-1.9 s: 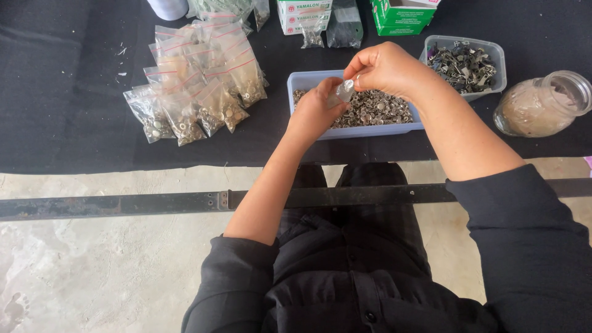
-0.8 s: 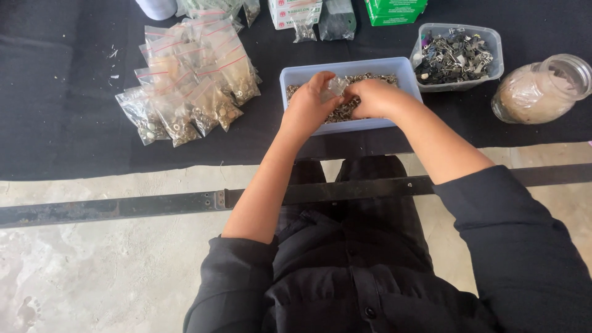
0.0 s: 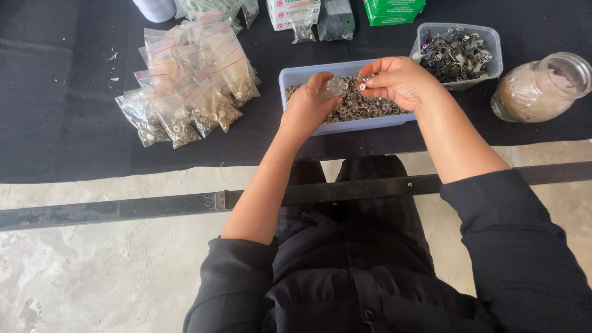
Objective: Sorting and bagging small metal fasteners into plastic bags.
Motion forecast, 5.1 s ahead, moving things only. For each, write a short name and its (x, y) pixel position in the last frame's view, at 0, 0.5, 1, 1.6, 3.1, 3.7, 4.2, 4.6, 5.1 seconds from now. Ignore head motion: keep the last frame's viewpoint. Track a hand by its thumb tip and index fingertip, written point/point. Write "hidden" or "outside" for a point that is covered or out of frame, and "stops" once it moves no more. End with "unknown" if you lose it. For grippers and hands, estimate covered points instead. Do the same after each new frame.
small clear zip bag of metal fasteners: (331, 89) (336, 86) (334, 87) (335, 87) (332, 88) (327, 90) (364, 138) (392, 160) (409, 175)
pinch of silver snap fasteners: (365, 83) (352, 70) (344, 72) hidden hidden hidden hidden hidden hidden
left hand: (338, 100)/(331, 78) (338, 100)/(331, 78) (338, 99)/(331, 77) (340, 100)/(331, 76) (338, 99)/(331, 76) (315, 76)/(320, 57) (359, 117)/(375, 89) (398, 183)/(405, 166) (416, 194)/(420, 161)
right hand: (365, 83)/(360, 74) (352, 77)/(344, 70) (346, 79)/(338, 71) (342, 74)/(336, 67) (349, 76)/(327, 75) (377, 84)/(366, 81) (382, 123)/(380, 120) (406, 138)/(413, 142) (420, 163)/(429, 166)

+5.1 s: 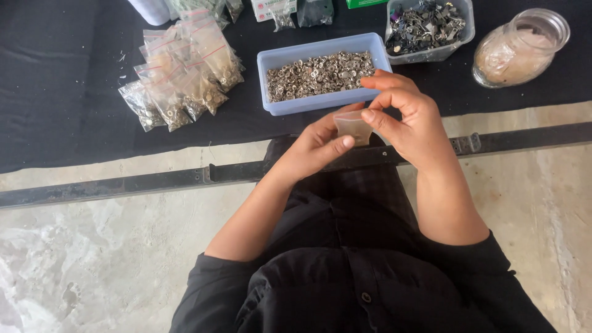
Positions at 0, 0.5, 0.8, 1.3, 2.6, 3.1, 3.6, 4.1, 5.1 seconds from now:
small clear zip bag of metal fasteners: (353, 128) (350, 123) (338, 126) (233, 97) hidden hidden hidden hidden hidden
small clear zip bag with red seal: hidden hidden hidden hidden hidden hidden (554, 27) (447, 72) (326, 113)
left hand: (359, 144)/(366, 115) (345, 128)/(348, 127) (339, 125)/(346, 120) (227, 90)/(237, 92) (286, 149)/(256, 113) (285, 145)/(258, 113) (285, 145)/(259, 114) (324, 149)/(301, 100) (294, 110)/(307, 116)
right hand: (360, 114)/(371, 118) (357, 105)/(363, 111) (345, 119)/(353, 120) (366, 127)/(364, 123) (402, 116)/(406, 112) (550, 41)/(546, 38) (582, 23)/(575, 19) (491, 66)/(483, 64) (380, 117)/(374, 118)

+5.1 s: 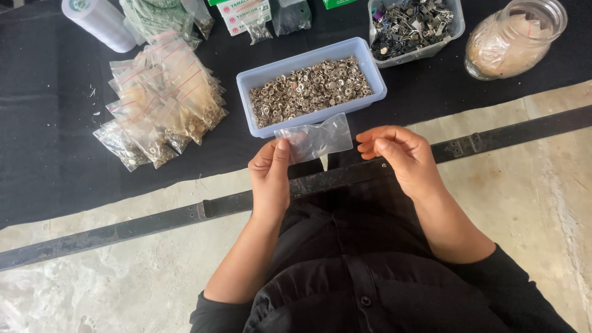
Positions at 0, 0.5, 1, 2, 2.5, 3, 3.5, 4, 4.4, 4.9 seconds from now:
small clear zip bag with red seal: (316, 140) (336, 156) (339, 166) (328, 193) (318, 194) (296, 184) stops
left hand: (282, 142)/(296, 145) (310, 150)/(322, 157) (348, 200)/(331, 131) (343, 215)/(338, 179) (337, 218)/(338, 186) (293, 187)/(308, 166) (298, 189)/(311, 168) stops
right hand: (375, 140)/(368, 140) (364, 139)/(359, 138) (358, 144)/(356, 153) (335, 216)/(331, 203) (332, 217)/(324, 204) (318, 103)/(306, 99) (264, 130)/(266, 118) (305, 101)/(308, 99) (318, 101)/(317, 78) (323, 100)/(319, 91)

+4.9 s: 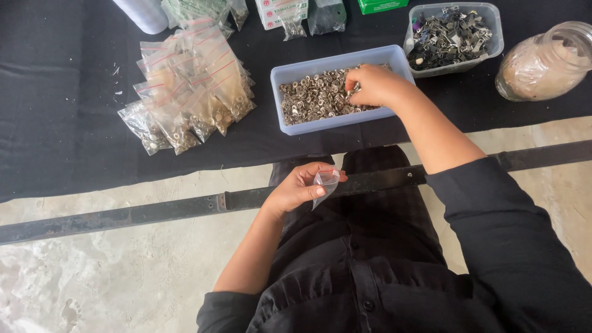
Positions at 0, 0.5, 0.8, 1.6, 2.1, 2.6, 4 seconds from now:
small clear zip bag with red seal: (326, 185) (325, 186) (326, 187) (314, 151) (323, 77) (327, 83) (330, 83)
pinch of silver snap fasteners: (354, 88) (368, 81) (364, 89) (354, 96) (363, 88) (360, 79) (348, 64)
left hand: (328, 192)/(339, 171) (323, 191)/(338, 175) (324, 191)/(338, 175) (313, 158)/(327, 130) (338, 87)/(322, 64) (339, 93)/(325, 72) (342, 94)/(326, 76)
right hand: (353, 102)/(349, 92) (366, 83)/(364, 78) (366, 88)/(357, 89) (353, 111)/(350, 98) (364, 102)/(357, 99) (362, 71)/(360, 64) (346, 72)/(335, 64)

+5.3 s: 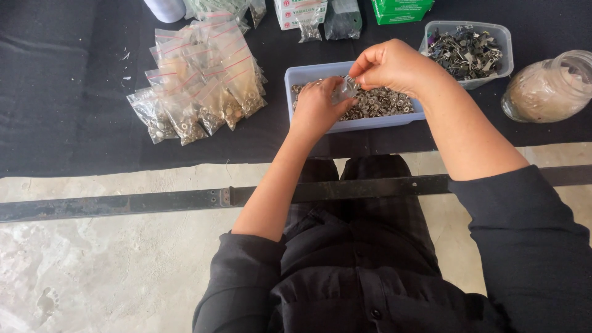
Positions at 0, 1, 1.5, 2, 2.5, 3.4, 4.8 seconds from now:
pinch of silver snap fasteners: hidden hidden (363, 98) (371, 95) (384, 80) (378, 71) (359, 67)
left hand: (354, 101)/(341, 83) (353, 101)/(340, 84) (355, 102)/(339, 81) (350, 96)/(332, 73) (348, 99)/(332, 76) stops
right hand: (361, 82)/(351, 77) (358, 78)/(340, 74) (358, 117)/(357, 90) (374, 105)/(367, 98) (388, 74)/(387, 70) (375, 74)/(372, 64) (355, 78)/(347, 72)

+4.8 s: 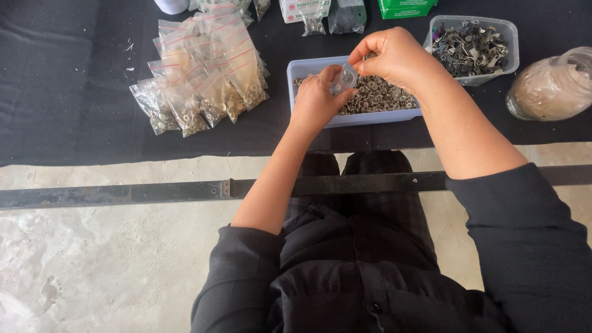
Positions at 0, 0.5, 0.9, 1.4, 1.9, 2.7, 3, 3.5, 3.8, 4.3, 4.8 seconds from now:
small clear zip bag with red seal: (343, 80) (327, 71) (317, 99) (327, 148) (321, 175) (205, 101) stops
left hand: (354, 92)/(339, 70) (318, 63)/(329, 57) (292, 73)/(322, 65) (347, 157)/(347, 145) (324, 176)/(330, 163) (190, 107)/(182, 91) (181, 119)/(151, 99) (234, 138)/(224, 117) (295, 165)/(294, 138) (313, 169)/(308, 142) (313, 168)/(311, 142)
right hand: (358, 70)/(351, 64) (379, 93)/(368, 93) (356, 79)/(349, 69) (334, 127)/(341, 127) (328, 168)/(331, 165) (380, 151)/(377, 145) (380, 151)/(376, 146) (384, 150)/(379, 146) (514, 115)/(514, 115) outside outside

